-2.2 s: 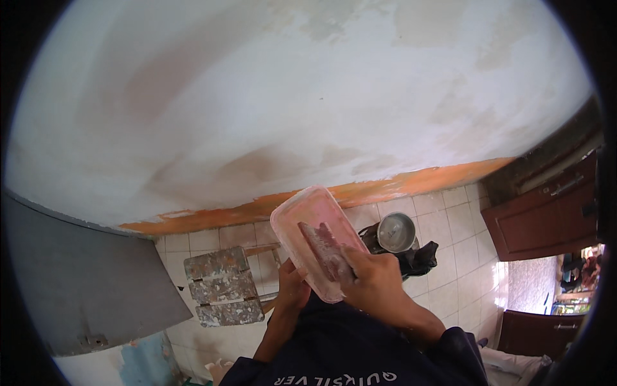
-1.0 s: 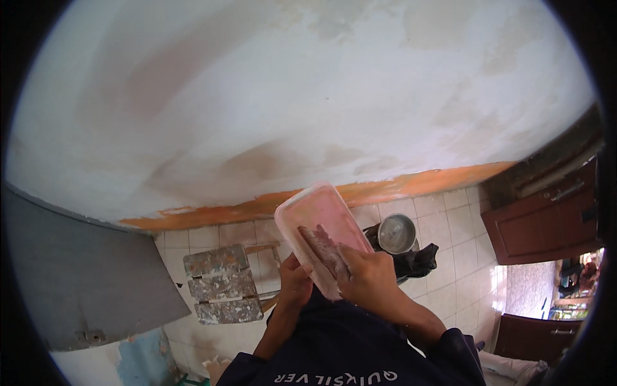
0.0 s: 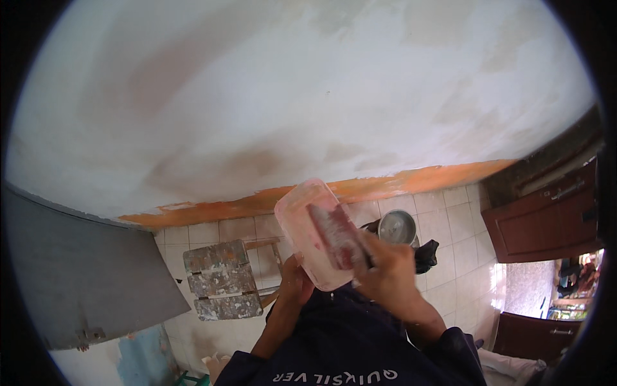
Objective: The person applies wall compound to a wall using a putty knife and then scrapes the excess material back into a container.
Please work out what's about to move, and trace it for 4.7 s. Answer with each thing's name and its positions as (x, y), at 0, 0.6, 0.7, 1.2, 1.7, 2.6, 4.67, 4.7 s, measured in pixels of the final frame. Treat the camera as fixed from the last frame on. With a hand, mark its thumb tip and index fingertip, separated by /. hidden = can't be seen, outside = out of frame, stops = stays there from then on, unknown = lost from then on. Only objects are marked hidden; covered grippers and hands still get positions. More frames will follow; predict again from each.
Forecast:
pink rectangular plastic container: (317, 234) (334, 240) (333, 240) (335, 240) (336, 233) (330, 234) (319, 231) (320, 233)
red putty knife: (336, 235) (360, 228) (356, 236) (334, 250) (333, 247) (351, 228) (320, 244) (322, 243)
left hand: (300, 255)/(314, 241) (313, 258)/(325, 245) (315, 259)/(323, 246) (318, 264)/(322, 246) (312, 256)/(322, 242) (314, 257)/(320, 240) (295, 254)/(310, 237) (295, 254)/(309, 237)
right hand: (351, 253)/(352, 239) (382, 240)/(384, 226) (378, 245)/(379, 233) (352, 264)/(351, 249) (351, 262)/(351, 247) (375, 243)/(377, 228) (347, 267)/(345, 249) (348, 267)/(347, 249)

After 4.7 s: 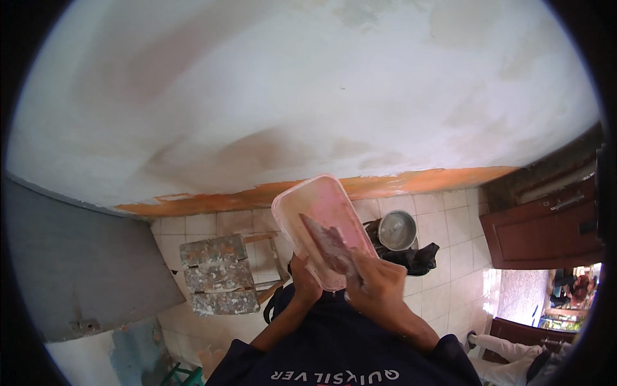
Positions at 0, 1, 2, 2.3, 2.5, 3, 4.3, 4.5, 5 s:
pink rectangular plastic container: (324, 231) (321, 231) (319, 231) (319, 233) (320, 232) (322, 231) (315, 221) (320, 221) (329, 234)
red putty knife: (328, 243) (329, 229) (321, 250) (323, 252) (324, 248) (321, 254) (361, 197) (371, 188) (373, 215)
left hand: (297, 252)/(312, 234) (298, 254)/(308, 237) (299, 253)/(305, 232) (299, 253)/(306, 233) (299, 249)/(305, 231) (295, 250)/(308, 236) (301, 246)/(302, 226) (300, 244)/(304, 226) (302, 249)/(310, 231)
right hand: (353, 269)/(353, 251) (348, 260)/(351, 245) (350, 270)/(350, 257) (349, 271)/(349, 258) (353, 271)/(351, 256) (347, 279)/(344, 260) (382, 228)/(386, 213) (391, 212)/(392, 200) (401, 214)/(399, 208)

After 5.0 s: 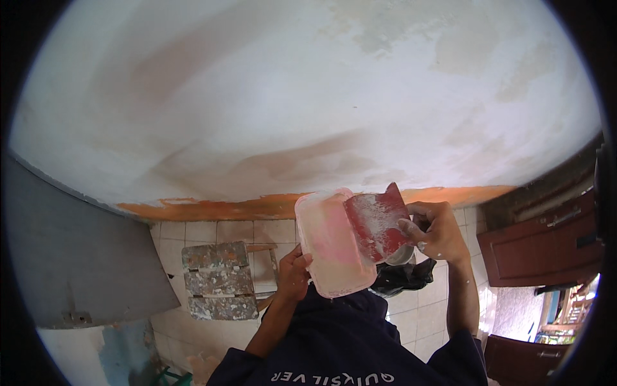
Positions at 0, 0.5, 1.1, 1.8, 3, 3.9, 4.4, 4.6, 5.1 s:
pink rectangular plastic container: (335, 243) (321, 239) (292, 234) (282, 233) (291, 237) (296, 240) stops
red putty knife: (378, 224) (393, 220) (375, 141) (380, 187) (376, 148) (381, 177) (384, 169) (384, 141) (370, 217)
left hand: (309, 256)/(316, 240) (296, 253)/(312, 241) (270, 249)/(280, 243) (261, 246)/(271, 242) (275, 250)/(280, 247) (277, 251)/(284, 249) (281, 253)/(286, 251) (282, 255)/(288, 253) (286, 267)/(284, 244)
right hand: (404, 224)/(402, 218) (421, 215)/(419, 215) (370, 160)/(376, 159) (380, 205)/(380, 201) (388, 148)/(384, 150) (384, 191)/(379, 189) (388, 176)/(382, 175) (400, 134)/(396, 135) (391, 230)/(387, 228)

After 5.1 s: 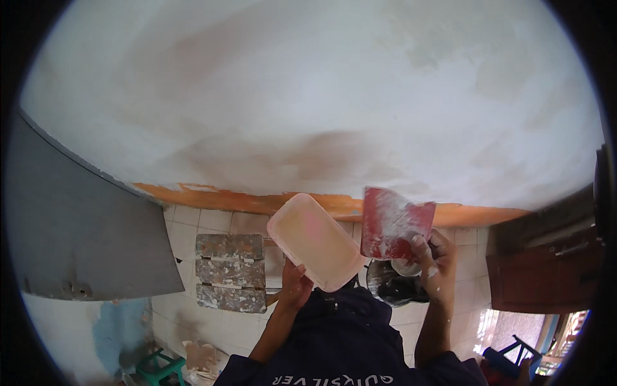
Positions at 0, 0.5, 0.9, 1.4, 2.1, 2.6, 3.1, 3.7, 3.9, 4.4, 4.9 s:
pink rectangular plastic container: (315, 242) (328, 224) (335, 231) (341, 235) (344, 238) (346, 240) (349, 245) (350, 252) (349, 250) (351, 249) (353, 246)
red putty knife: (395, 225) (371, 232) (344, 232) (332, 250) (352, 234) (356, 248) (350, 260) (366, 242) (376, 242) (352, 259) (352, 271)
left hand: (304, 265)/(304, 242) (328, 258)/(318, 229) (338, 268)/(318, 238) (344, 273)/(328, 243) (345, 274)/(329, 244) (344, 275)/(327, 243) (346, 278)/(328, 240) (340, 280)/(330, 249) (337, 280)/(330, 249) (339, 282)/(335, 251) (340, 280)/(335, 251)
right hand: (414, 240)/(410, 238) (394, 266)/(393, 250) (364, 267)/(356, 254) (357, 278)/(350, 260) (372, 267)/(365, 258) (379, 273)/(376, 264) (368, 274)/(370, 261) (387, 252)/(387, 246) (396, 256)/(398, 248) (367, 276)/(371, 264) (372, 288)/(374, 277)

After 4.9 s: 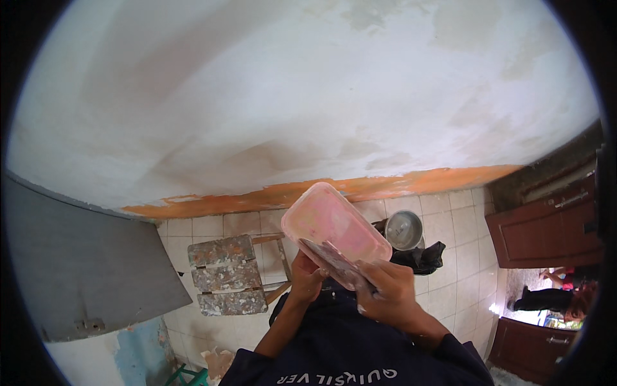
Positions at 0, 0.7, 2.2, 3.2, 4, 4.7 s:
pink rectangular plastic container: (335, 233) (329, 234) (318, 235) (306, 209) (295, 218) (288, 219)
red putty knife: (333, 262) (336, 251) (360, 230) (410, 122) (394, 133) (416, 105)
left hand: (327, 271)/(319, 240) (323, 267)/(314, 237) (303, 254)/(305, 240) (297, 229)/(295, 219) (287, 238)/(286, 228) (276, 239)/(284, 229)
right hand: (357, 277)/(356, 266) (360, 265)/(356, 251) (372, 247)/(371, 237) (420, 133)/(415, 135) (400, 130)/(392, 133) (422, 130)/(412, 130)

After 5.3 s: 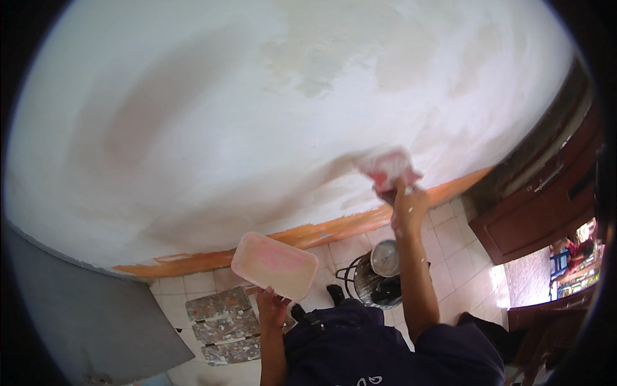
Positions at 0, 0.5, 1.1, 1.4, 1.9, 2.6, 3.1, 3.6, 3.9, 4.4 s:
pink rectangular plastic container: (275, 266) (279, 263) (284, 260) (289, 263) (305, 265) (312, 268) (319, 243) (305, 244) (302, 245) (298, 248)
red putty knife: (388, 169) (379, 160) (367, 173) (325, 262) (302, 277) (328, 252) (367, 220) (387, 143) (379, 172) (373, 190)
left hand: (268, 286)/(270, 273) (274, 284)/(273, 271) (280, 284)/(275, 268) (291, 293)/(282, 266) (309, 296)/(290, 267) (309, 293)/(296, 273) (318, 265)/(311, 252) (306, 266)/(296, 252) (302, 267)/(292, 253) (299, 271)/(290, 258)
right hand: (395, 178)/(389, 182) (387, 172)/(377, 177) (376, 191)/(369, 192) (353, 273)/(350, 261) (330, 283)/(318, 266) (350, 248)/(347, 245) (380, 230)/(377, 226) (406, 143)/(399, 146) (388, 167)/(382, 172) (386, 185)/(381, 189)

